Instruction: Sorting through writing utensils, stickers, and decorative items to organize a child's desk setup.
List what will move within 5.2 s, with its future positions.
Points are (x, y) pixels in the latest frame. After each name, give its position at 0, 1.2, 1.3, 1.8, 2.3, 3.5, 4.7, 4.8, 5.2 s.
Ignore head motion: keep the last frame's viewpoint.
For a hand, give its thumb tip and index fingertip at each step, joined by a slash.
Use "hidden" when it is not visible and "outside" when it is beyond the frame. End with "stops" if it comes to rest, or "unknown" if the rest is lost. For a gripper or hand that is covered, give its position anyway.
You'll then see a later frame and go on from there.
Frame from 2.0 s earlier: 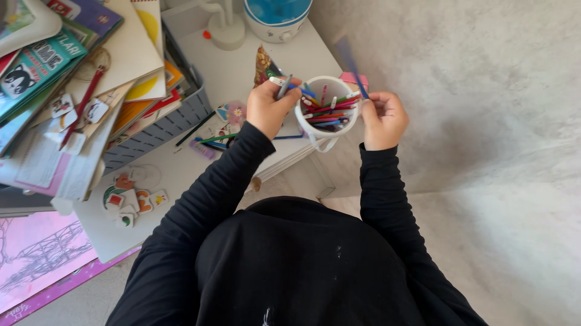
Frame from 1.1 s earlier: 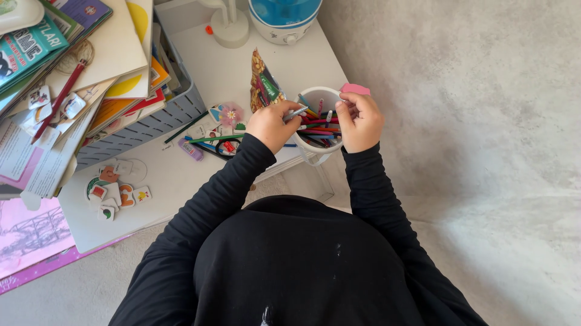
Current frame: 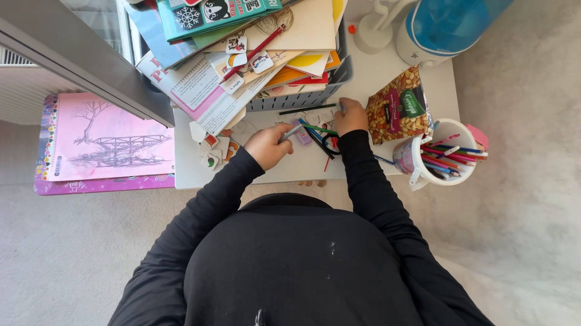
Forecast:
chunky purple marker: (302, 134) (283, 120) (283, 119) (302, 122) (361, 126) (450, 133) (436, 146) stops
blue felt-tip pen: (311, 131) (302, 120) (309, 115) (352, 100) (386, 123) (483, 134) (432, 117) stops
gray pen: (290, 132) hidden hidden (295, 115) (355, 133) (460, 128) (366, 96) (354, 93) (316, 111)
black pen: (320, 145) hidden hidden (344, 110) (381, 149) (456, 126) (365, 95) (354, 92) (315, 111)
dark green pencil: (307, 109) (307, 109) (307, 109) (307, 109) (307, 109) (307, 109) (307, 109) (307, 109) (320, 100)
left hand: (288, 144)/(294, 132) (285, 129)/(276, 116) (284, 127)/(275, 115) (300, 117)/(309, 118) (361, 119)/(377, 121) (461, 144)/(457, 132) (375, 101)/(376, 100) (363, 97)/(365, 95) (308, 120)/(310, 104)
right hand: (340, 111)/(342, 98) (313, 131)/(315, 127) (313, 127)/(317, 122) (345, 115)/(343, 113) (387, 136)/(387, 130) (486, 141)/(494, 135) (479, 118)/(484, 113) (479, 113)/(483, 111) (373, 126)/(371, 122)

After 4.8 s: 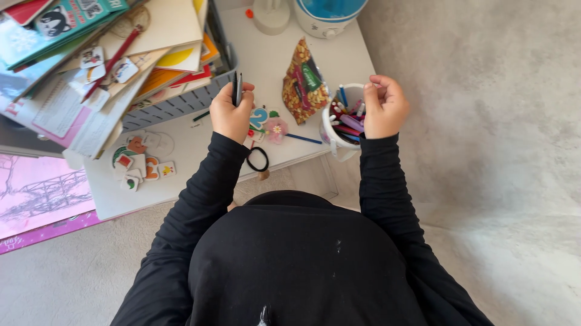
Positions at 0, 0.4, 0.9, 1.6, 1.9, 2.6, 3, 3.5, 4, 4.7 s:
white pencil bucket: (349, 118) (349, 118) (349, 118) (349, 118) (349, 118) (349, 118) (349, 118) (349, 118) (361, 115) (361, 118)
pink flower hair clip: (276, 129) (276, 129) (273, 130) (257, 78) stops
gray pen: (239, 89) (228, 113) (229, 114) (231, 124) (239, 125) (226, 119) (265, 129) (311, 116) (324, 116) (334, 120)
black pen: (235, 89) (225, 113) (227, 113) hidden hidden (223, 118) (262, 127) (308, 116) (321, 115) (331, 121)
green pencil: (237, 126) (237, 126) (237, 126) (237, 126) (237, 126) (254, 100) (284, 117) (381, 119) (388, 101) hidden
blue pencil: (303, 139) (303, 139) (303, 139) (286, 130) (279, 126) (263, 125) (284, 128) (373, 125) (382, 105) hidden
dark green pencil: (202, 116) (228, 102) (231, 106) (228, 118) (241, 119) (223, 129) (260, 133) (361, 129) (385, 97) hidden
left hand: (248, 91)/(251, 89) (222, 124)/(220, 107) (224, 127)/(218, 118) (222, 133)/(218, 124) (227, 131)/(226, 129) (235, 128)/(236, 129) (269, 141)/(270, 143) (325, 130)/(330, 125) (332, 124)/(329, 121) (339, 132)/(332, 108)
right hand: (367, 83)/(371, 80) (273, 118)/(272, 114) (273, 138)/(273, 125) (287, 124)/(285, 120) (290, 133)/(291, 131) (265, 120)/(266, 114) (284, 118)/(282, 119) (375, 117)/(374, 116) (394, 97)/(397, 93) (364, 105)/(365, 101)

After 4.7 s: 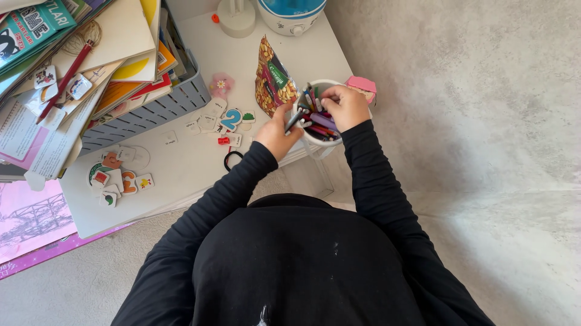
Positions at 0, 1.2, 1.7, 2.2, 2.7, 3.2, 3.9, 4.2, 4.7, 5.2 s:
black hair tie: (233, 161) (233, 161) (233, 161) (202, 168) (191, 171) (195, 172) (236, 119) (234, 100) (217, 114) (212, 121)
gray pen: (294, 120) hidden (212, 144) (204, 152) (193, 157) (195, 156) (218, 104) (211, 92) (197, 106) (190, 112)
black pen: (291, 120) hidden hidden hidden hidden hidden (214, 105) (207, 93) (193, 107) (187, 113)
small red pencil sharpener: (223, 140) (223, 140) (223, 140) (223, 140) (211, 147) (264, 120) (320, 94) hidden hidden hidden
blue number 2 cutout: (231, 120) (231, 120) (231, 120) (244, 122) (250, 113) stops
left hand: (300, 131)/(291, 107) (219, 136)/(213, 136) (205, 155)/(200, 153) (195, 162)/(190, 158) (184, 166)/(179, 162) (184, 163)/(180, 161) (226, 111)/(219, 112) (220, 94)/(218, 101) (204, 109)/(203, 110) (198, 115)/(196, 116)
right hand: (324, 101)/(324, 97) (294, 106)/(291, 103) (244, 153)/(248, 152) (238, 135)/(237, 119) (199, 161)/(197, 141) (250, 122)/(255, 118) (307, 98)/(312, 89) (270, 132)/(271, 128) (265, 132)/(262, 121) (261, 136)/(247, 118)

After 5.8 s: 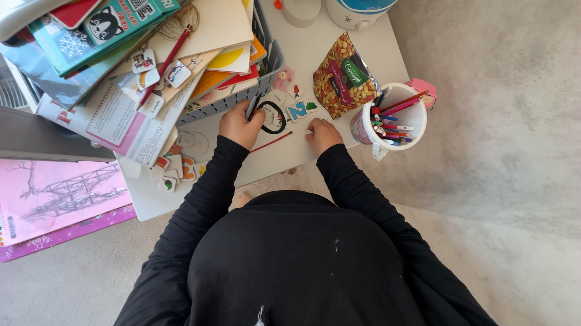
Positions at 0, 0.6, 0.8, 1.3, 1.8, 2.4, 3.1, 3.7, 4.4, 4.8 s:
white pencil bucket: (392, 118) (392, 118) (392, 118) (392, 118) (392, 118) (392, 118) (414, 115) (432, 41) (401, 47) (401, 47)
bag of nuts: (345, 79) (345, 79) (345, 79) (345, 79) (345, 79) (345, 79) (345, 79) (345, 79) (345, 79) (370, 86)
black hair tie: (271, 118) (266, 130) (268, 126) (321, 119) hidden hidden hidden (335, 136) stops
gray pen: (254, 106) (248, 116) (247, 113) (276, 118) (328, 122) (455, 107) hidden hidden hidden hidden
black pen: (251, 107) (244, 117) (244, 113) (274, 125) (330, 132) (466, 112) hidden hidden hidden hidden
small white disc: (309, 132) (306, 70) (305, 51) stops
left hand: (262, 111)/(256, 114) (256, 123)/(248, 125) (260, 120)/(252, 124) (278, 105)/(284, 107) (336, 112)/(346, 114) (394, 127)/(394, 109) (399, 130)/(388, 120) (397, 90)/(410, 62) (339, 102)/(341, 87) (322, 126)/(319, 125)
right hand: (308, 137)/(311, 131) (314, 73)/(315, 63) (301, 91)/(300, 80) (322, 126)/(327, 121) (334, 141)/(330, 133) (441, 112)/(441, 110) (447, 121)/(443, 110) (451, 69)/(454, 62) (366, 121)/(366, 103) (384, 101)/(382, 113)

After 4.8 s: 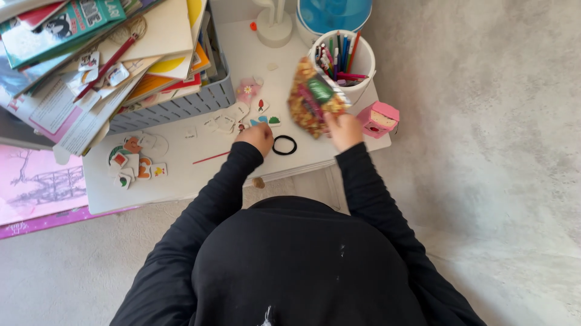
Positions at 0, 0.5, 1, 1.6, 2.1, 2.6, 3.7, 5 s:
bag of nuts: (317, 98) (333, 101) stops
black hair tie: (284, 145) (284, 145) (283, 145) (264, 55) stops
pink flower hair clip: (248, 90) (248, 90) (248, 90) (249, 84) (283, 73) stops
thin red paintbrush: (211, 157) (211, 157) (236, 148) (223, 131) (211, 115) (191, 132) (150, 146) hidden
blue number 2 cutout: (259, 121) (259, 121) (259, 121) (259, 121) (259, 121) (236, 138) (165, 158) (165, 158)
bunch of white word cards: (227, 120) (227, 120) (227, 120) (227, 120) (227, 120) (210, 131) (147, 169) (147, 169)
left hand: (269, 135)/(267, 134) (264, 147)/(265, 138) (229, 156)/(228, 151) (223, 136)/(220, 131) (218, 142)/(226, 135) (205, 153)/(209, 151) (173, 165)/(176, 161) (303, 106)/(308, 98)
right hand: (326, 112)/(328, 125) (304, 148)/(311, 142) (280, 147)/(287, 142) (264, 84)/(265, 78) (271, 100)/(267, 81) (222, 141)/(229, 114) (189, 147)/(184, 128) (367, 64)/(367, 61)

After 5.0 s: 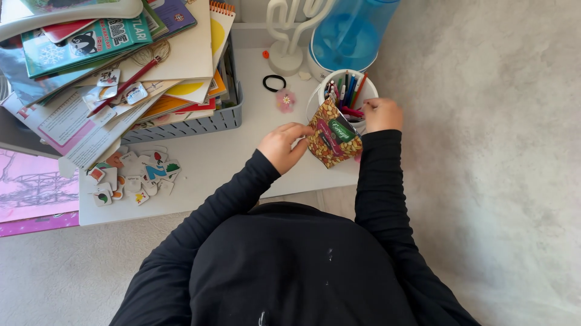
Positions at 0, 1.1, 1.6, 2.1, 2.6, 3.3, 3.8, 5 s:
thin red paintbrush: hidden (143, 119) (138, 119) (133, 118) (126, 118) hidden hidden hidden
dark red pen: (124, 87) (108, 85) (146, 98) (164, 81) (176, 111) (155, 182) (156, 176) (244, 170)
blue number 2 cutout: (155, 172) (155, 172) (155, 172) (155, 172) (155, 172) (155, 172) (153, 182) (241, 168)
bunch of white word cards: (140, 172) (140, 172) (140, 172) (140, 172) (140, 172) (140, 172) (122, 194) (229, 162)
pile of colorful picture cards: (109, 181) (109, 181) (109, 181) (109, 181) (109, 181) (109, 181) (118, 175) (225, 154)
bunch of cartoon character cards: (115, 93) (115, 93) (110, 99) hidden hidden (63, 189) hidden hidden
left hand: (305, 141)/(311, 134) (71, 118)/(64, 123) (100, 115)/(53, 66) (136, 129)/(122, 93) (121, 127)/(113, 118) (50, 194)/(58, 190) (106, 177)/(92, 174) (227, 159)/(225, 143)
right hand: (366, 105)/(367, 101) (141, 127)/(135, 111) (131, 106)/(111, 89) (136, 103)/(126, 90) (139, 117)/(146, 106) (140, 196)/(138, 190) (148, 199)/(143, 169) (234, 189)/(237, 151)

